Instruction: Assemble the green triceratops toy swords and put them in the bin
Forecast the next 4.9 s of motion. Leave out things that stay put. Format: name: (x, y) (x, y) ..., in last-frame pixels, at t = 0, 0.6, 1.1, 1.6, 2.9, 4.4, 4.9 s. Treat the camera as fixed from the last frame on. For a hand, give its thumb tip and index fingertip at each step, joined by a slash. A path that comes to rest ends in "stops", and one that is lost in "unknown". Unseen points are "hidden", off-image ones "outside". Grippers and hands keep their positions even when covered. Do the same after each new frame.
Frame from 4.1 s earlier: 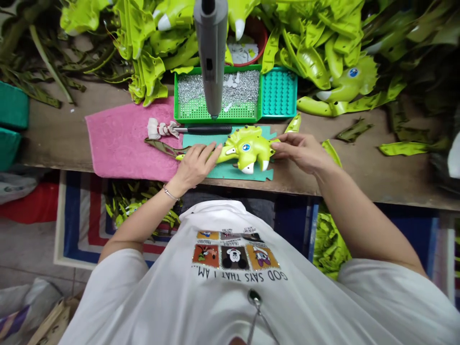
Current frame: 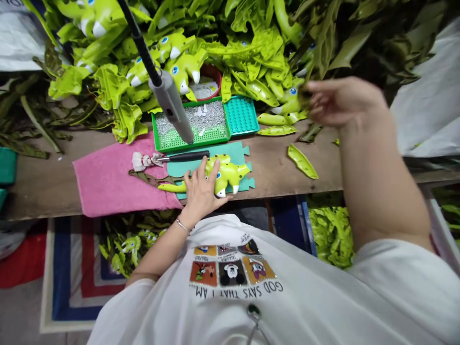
green triceratops toy sword body: (225, 173) (224, 174) (212, 173) (187, 179) (178, 182) (174, 180) (173, 180)
long olive plastic blade: (320, 58) (290, 130) (288, 139) (275, 162) (235, 183) (238, 170) (238, 168)
curved lime green cover piece: (303, 162) (303, 162) (303, 162) (303, 162) (303, 162) (303, 157) (293, 139)
left hand: (229, 196)/(218, 162) (231, 194)/(220, 167) (225, 202)/(210, 183) (192, 188)/(190, 173) (195, 193)/(191, 180) (214, 184)/(217, 171) (214, 183)/(217, 171)
right hand: (302, 86)/(313, 93) (249, 161)/(244, 163) (238, 172)/(236, 166) (271, 158)/(269, 148) (212, 195)/(209, 188) (278, 146)/(279, 134) (267, 139)/(261, 130)

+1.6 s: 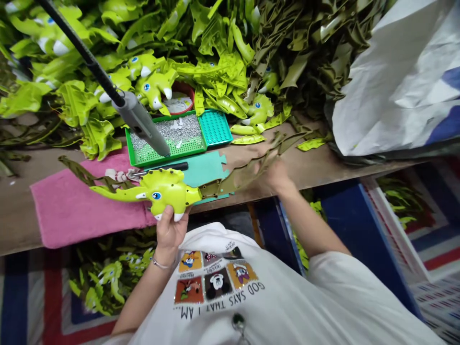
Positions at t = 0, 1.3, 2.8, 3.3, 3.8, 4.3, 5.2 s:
green triceratops toy sword body: (166, 193) (159, 195) (152, 195) (151, 196) stops
long olive plastic blade: (248, 169) (226, 188) (214, 181) (214, 179) (214, 179) (222, 177) (232, 176)
curved lime green cover piece: (273, 167) (273, 167) (273, 163) (262, 147) (253, 159) (244, 172) (227, 181)
left hand: (170, 202)/(168, 187) (173, 207)/(171, 194) (194, 195)/(196, 182) (194, 194)/(196, 181) (194, 193)/(197, 181) (195, 197)/(197, 181) (207, 204)/(198, 189)
right hand: (244, 165)/(242, 157) (191, 206)/(189, 200) (251, 154)/(251, 143) (240, 148)/(235, 140) (288, 114)/(288, 113) (254, 175)/(253, 172) (217, 192)/(222, 177)

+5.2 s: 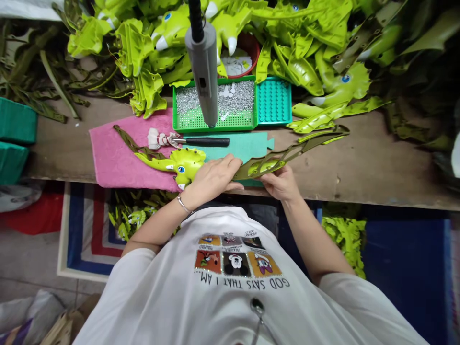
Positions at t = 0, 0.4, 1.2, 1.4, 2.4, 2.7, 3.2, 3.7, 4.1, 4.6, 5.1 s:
long olive plastic blade: (270, 163) (271, 161) (254, 159) (258, 156) (257, 159) (257, 159) (259, 157) (256, 160) (254, 162) (262, 155) (265, 155)
curved lime green cover piece: (264, 168) (264, 166) (253, 162) (256, 161) (257, 163) (257, 163) hidden hidden hidden hidden hidden
curved lime green cover piece: (323, 137) (323, 137) (323, 137) (323, 137) (318, 137) (324, 137) (252, 167) (250, 171) (250, 172) (259, 166) (259, 168)
curved lime green cover piece: (365, 105) (365, 105) (358, 103) (359, 108) (357, 115) stops
left hand: (241, 186)/(235, 168) (234, 180)/(234, 168) (242, 177)/(241, 158) (251, 183)/(259, 168) unknown
right hand: (259, 177)/(266, 161) (259, 174)/(263, 158) (371, 109)/(371, 100) (370, 112)/(374, 103) (322, 148)/(318, 136) (331, 149)/(329, 135) (257, 171)/(250, 161) (255, 174)/(249, 165) (251, 173)/(247, 164) (280, 153)/(277, 157) (276, 155)/(278, 161)

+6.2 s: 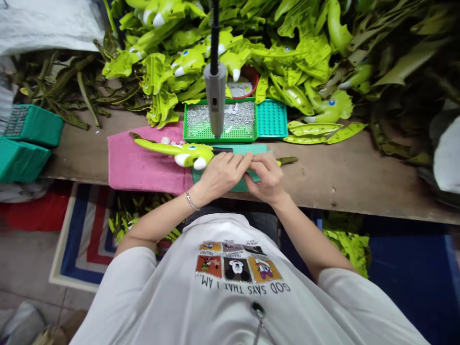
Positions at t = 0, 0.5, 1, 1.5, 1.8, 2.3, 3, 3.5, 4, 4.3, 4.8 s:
green triceratops toy sword body: (195, 155) (207, 175) (230, 171) stops
long olive plastic blade: (255, 164) (252, 174) (279, 161) stops
curved lime green cover piece: (255, 171) (267, 171) (282, 165) stops
pinch of small silver screws: hidden hidden hidden (239, 113) (235, 136) (230, 162) (224, 175) (217, 178) (207, 186) (187, 189) (175, 189)
left hand: (241, 168)/(249, 158) (186, 178)/(191, 162) (208, 174)/(216, 158) (233, 157)/(233, 146) (229, 142)/(232, 138) (227, 155)/(235, 147) (225, 169)/(230, 161) (213, 168)/(222, 163) (210, 181)/(210, 173) (192, 184)/(187, 180) (184, 180)/(172, 180)
right hand: (244, 171)/(239, 169) (244, 181)/(238, 170) (257, 131)/(249, 126) (243, 120)/(236, 116) (234, 134)/(239, 128) (242, 154)/(243, 151) (244, 162)/(254, 156) (239, 166)/(243, 163) (220, 178)/(223, 175) (218, 171)/(219, 170) (245, 130)/(244, 122)

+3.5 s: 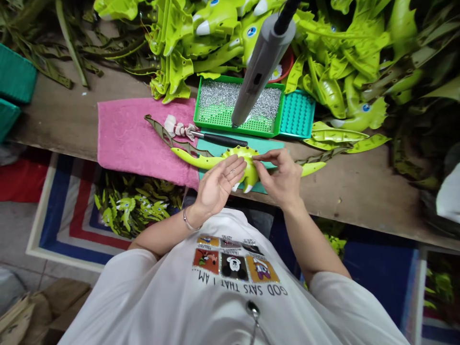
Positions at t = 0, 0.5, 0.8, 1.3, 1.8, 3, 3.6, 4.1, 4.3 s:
pinch of small silver screws: (229, 173) (217, 181) (193, 181) (179, 180) (170, 177) hidden hidden hidden hidden
left hand: (225, 161)/(237, 157) (222, 177)/(222, 167) (201, 177)/(194, 170) (192, 172)/(175, 169) (183, 166)/(174, 162) (204, 160)/(205, 152) (176, 161)/(155, 151) (189, 157)/(181, 154) (189, 159)/(180, 154)
right hand: (255, 162)/(260, 160) (232, 174)/(238, 172) (229, 165)/(231, 165) (264, 121)/(266, 111) (258, 145)/(260, 138) (266, 128)/(269, 122) (259, 118)/(259, 107) (197, 158)/(193, 156) (180, 154)/(174, 151)

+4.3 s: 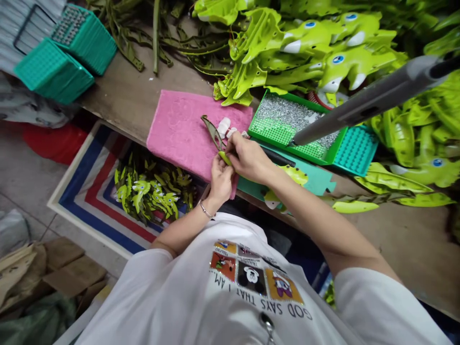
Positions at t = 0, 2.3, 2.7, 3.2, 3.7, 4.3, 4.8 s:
gray hanging electric screwdriver: (363, 103) (253, 118) (368, 150) (336, 158) (414, 178) (368, 178) outside
left hand: (235, 162)/(226, 155) (258, 166)/(237, 155) (251, 163)/(237, 157) (252, 162)/(238, 157) (253, 163)/(236, 157) (255, 162)/(237, 157) (258, 162)/(239, 155)
right hand: (230, 155)/(227, 151) (205, 145)/(219, 144) (275, 153)/(284, 142) (262, 162)/(271, 156) (309, 167)/(323, 152) (285, 171)/(289, 169) (374, 174)/(389, 164)

